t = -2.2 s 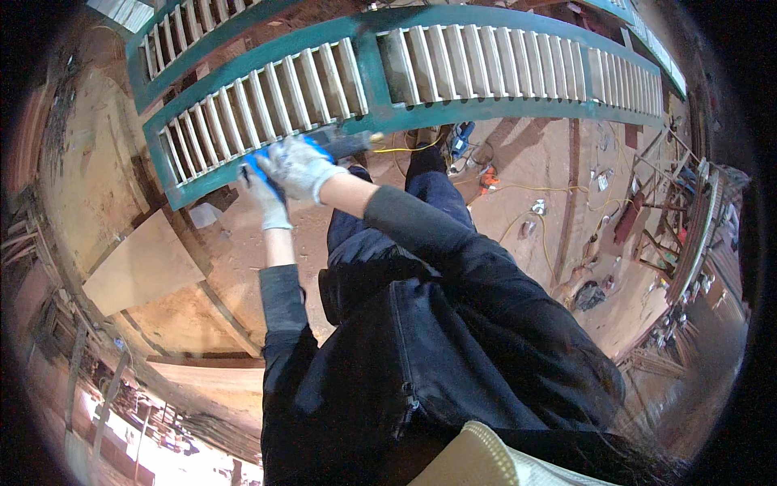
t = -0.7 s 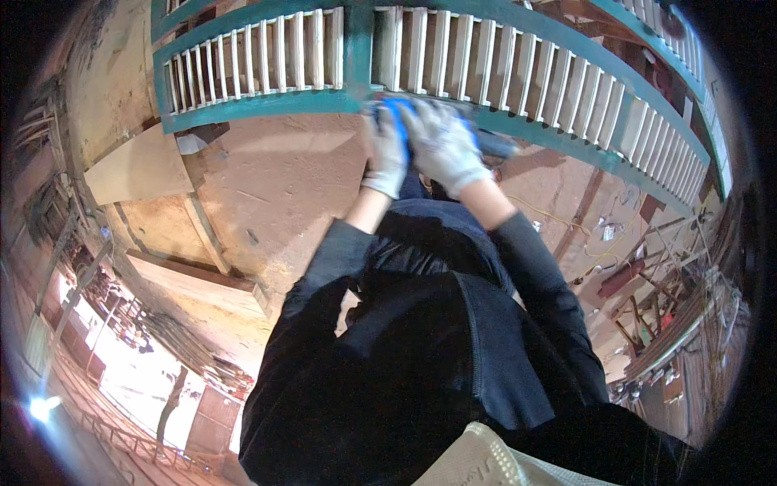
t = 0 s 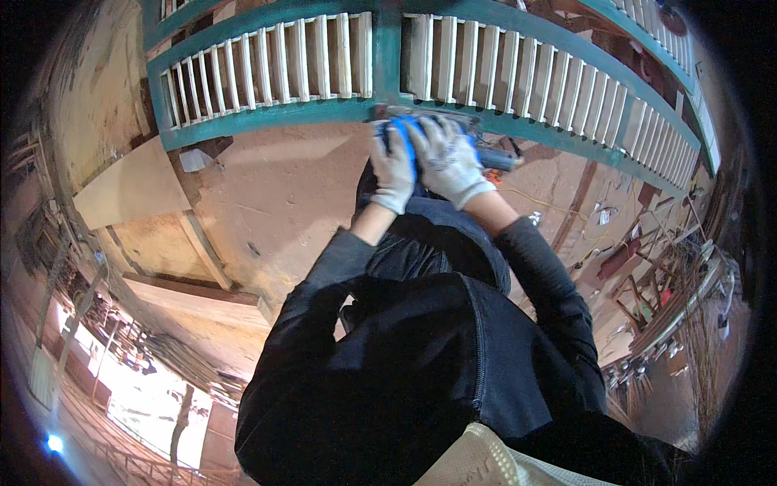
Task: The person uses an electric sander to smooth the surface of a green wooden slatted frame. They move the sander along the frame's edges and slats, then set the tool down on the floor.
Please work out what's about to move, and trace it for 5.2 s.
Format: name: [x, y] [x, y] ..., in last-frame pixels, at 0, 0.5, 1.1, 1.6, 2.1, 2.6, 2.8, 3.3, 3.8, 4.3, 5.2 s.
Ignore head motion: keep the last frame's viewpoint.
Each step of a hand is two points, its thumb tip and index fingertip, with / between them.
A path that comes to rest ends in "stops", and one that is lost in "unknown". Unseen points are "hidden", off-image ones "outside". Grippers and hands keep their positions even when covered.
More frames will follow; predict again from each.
blue and gray electric sander: [439, 141] [438, 140] [592, 165] [499, 152] [551, 158] [513, 145] [459, 138] [508, 144] [629, 179] [599, 170] [630, 179]
left hand: [392, 124]/[394, 118] [389, 127]/[394, 126] [600, 160]/[590, 152] [453, 136]/[447, 133] [536, 135]/[532, 131] [511, 134]/[504, 123] [422, 117]/[421, 107] [449, 123]/[447, 120] [618, 158]/[608, 152] [575, 153]/[564, 148] [626, 164]/[617, 159]
right hand: [419, 153]/[406, 120] [415, 157]/[406, 124] [589, 185]/[595, 154] [478, 163]/[468, 134] [539, 166]/[541, 131] [515, 158]/[513, 120] [445, 152]/[437, 110] [489, 154]/[488, 123] [621, 185]/[624, 160] [589, 178]/[586, 150] [623, 184]/[624, 159]

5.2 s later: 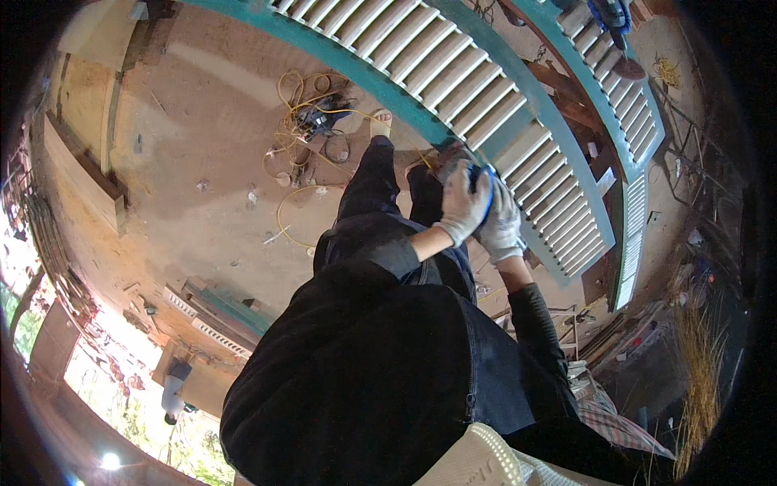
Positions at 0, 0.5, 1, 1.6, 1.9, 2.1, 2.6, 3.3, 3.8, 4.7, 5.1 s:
blue and gray electric sander: [484, 198] [344, 88] [466, 189] [438, 167] [444, 180] [482, 214] [492, 215] [494, 200] [498, 194] [483, 202] [482, 204]
left hand: [482, 173]/[474, 166] [301, 35]/[302, 38] [444, 150]/[437, 146] [398, 114]/[395, 113] [429, 143]/[424, 138] [489, 193]/[482, 189] [498, 189]/[489, 187] [510, 177]/[499, 175] [515, 171]/[503, 171] [505, 185]/[495, 181] [518, 198]/[506, 187]
right hand: [474, 204]/[485, 172] [310, 78]/[322, 43] [449, 200]/[460, 161] [418, 168]/[429, 131] [444, 213]/[462, 165] [468, 239]/[495, 202] [482, 239]/[502, 203] [489, 235]/[506, 213] [493, 225]/[511, 196] [474, 234]/[498, 209] [463, 235]/[481, 231]

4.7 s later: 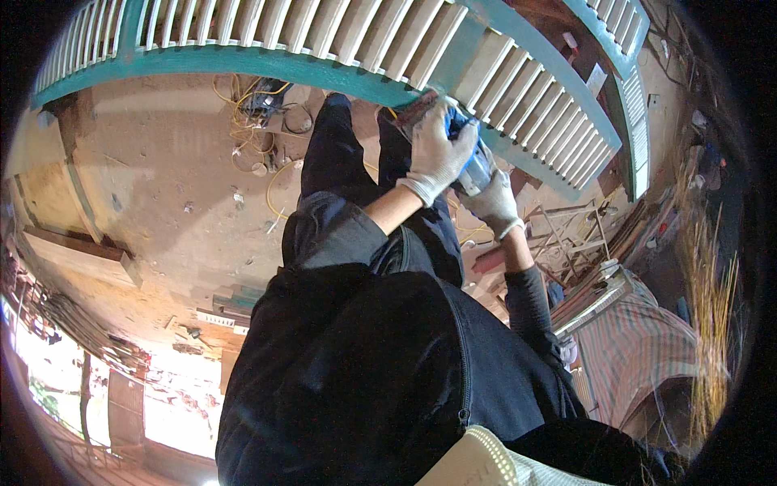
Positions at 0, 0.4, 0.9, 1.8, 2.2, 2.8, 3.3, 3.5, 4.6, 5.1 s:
blue and gray electric sander: [456, 146] [458, 145] [462, 148] [436, 150] [435, 159] [456, 161] [443, 149] [459, 109] [447, 134] [479, 73]
left hand: [476, 121]/[462, 120] [497, 132]/[479, 122] [516, 147]/[491, 133] [486, 148]/[474, 135] [485, 159]/[475, 147] [497, 162]/[484, 144] [490, 152]/[480, 137] [509, 115]/[497, 93] [481, 160]/[478, 115] [517, 99]/[508, 54]
right hand: [457, 184]/[479, 145] [448, 182]/[468, 170] [437, 188]/[473, 168] [417, 183]/[447, 168] [419, 189]/[444, 179] [417, 200]/[465, 184] [410, 190]/[456, 175] [423, 149]/[475, 137] [412, 177]/[426, 170] [445, 118]/[470, 110]

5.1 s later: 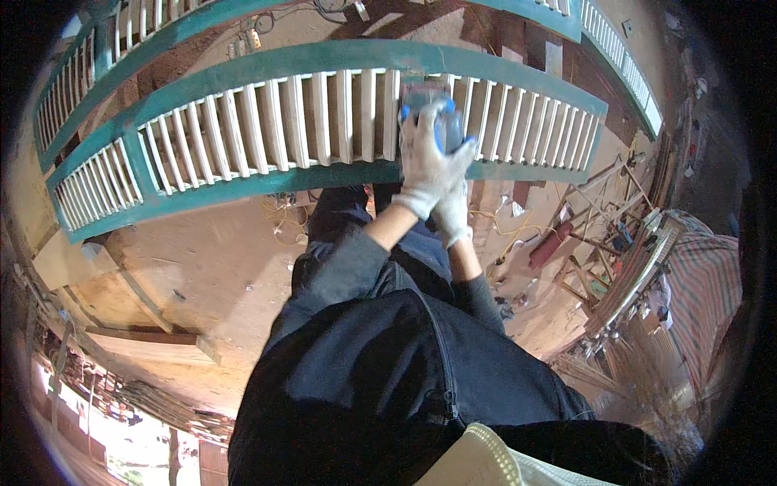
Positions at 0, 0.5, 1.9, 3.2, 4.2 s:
blue and gray electric sander: [432, 124] [437, 110] [451, 107] [364, 37] [403, 33]
left hand: [470, 137]/[443, 102] [475, 113]/[438, 83] [482, 121]/[459, 80] [381, 6]/[331, 23] outside/[396, 2]
right hand: [422, 174]/[444, 153] [434, 157]/[450, 138] [439, 157]/[449, 148] [407, 20]/[391, 22] [433, 53]/[428, 20]

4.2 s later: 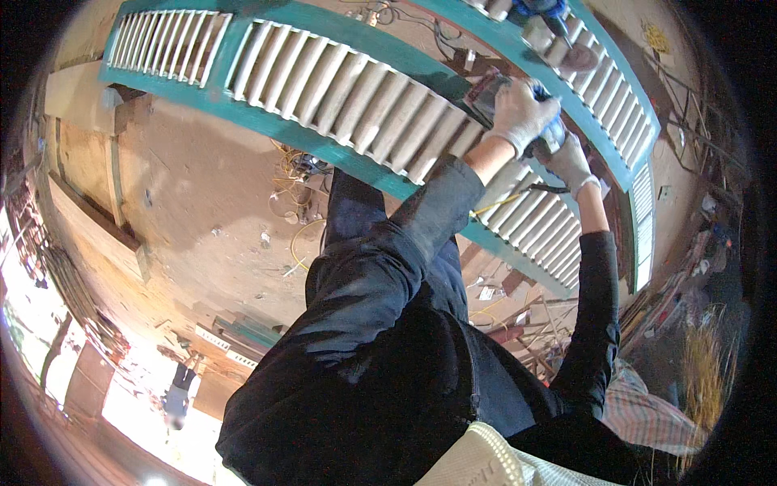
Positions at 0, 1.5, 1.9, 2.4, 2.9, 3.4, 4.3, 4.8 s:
blue and gray electric sander: [520, 117] [483, 78] [391, 33] [447, 66] [535, 137] [410, 38] [415, 32] [350, 14]
left hand: [548, 94]/[535, 94] [514, 52]/[502, 55] outside [466, 33]/[459, 36] [564, 132]/[553, 126] [416, 1]/[414, 10] outside outside
right hand: [527, 144]/[538, 117] [501, 113]/[512, 94] [419, 62]/[434, 29] [468, 98]/[479, 70] [544, 172]/[559, 143] [438, 69]/[441, 39] [441, 64]/[454, 41] [387, 33]/[394, 12]

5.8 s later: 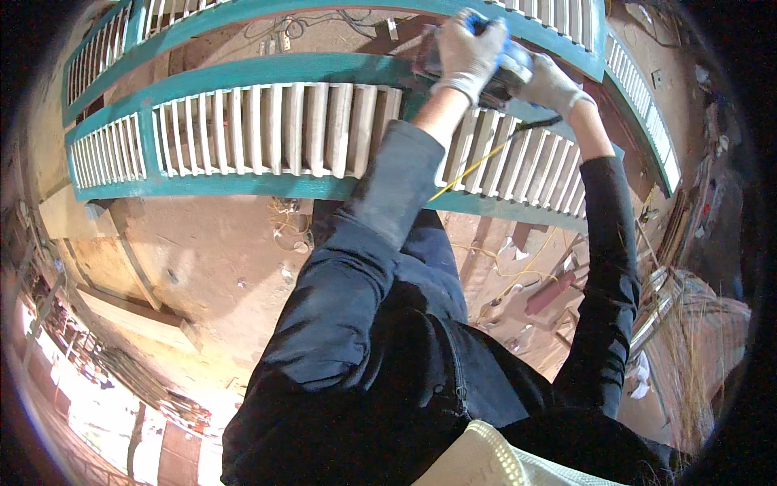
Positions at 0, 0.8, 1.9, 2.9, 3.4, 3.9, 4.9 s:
blue and gray electric sander: [482, 66] [316, 49] [498, 221] [454, 217] [542, 234] [396, 212] [501, 227]
left hand: [496, 22]/[486, 27] [288, 18]/[297, 15] [524, 223]/[515, 217] [441, 201]/[440, 189] [545, 217]/[543, 210] [342, 187]/[344, 176] [502, 207]/[500, 200]
right hand: [507, 87]/[507, 59] [359, 61]/[351, 40] [512, 249]/[517, 214] [473, 233]/[464, 196] [534, 244]/[549, 215] [369, 229]/[364, 203] [501, 233]/[506, 204]

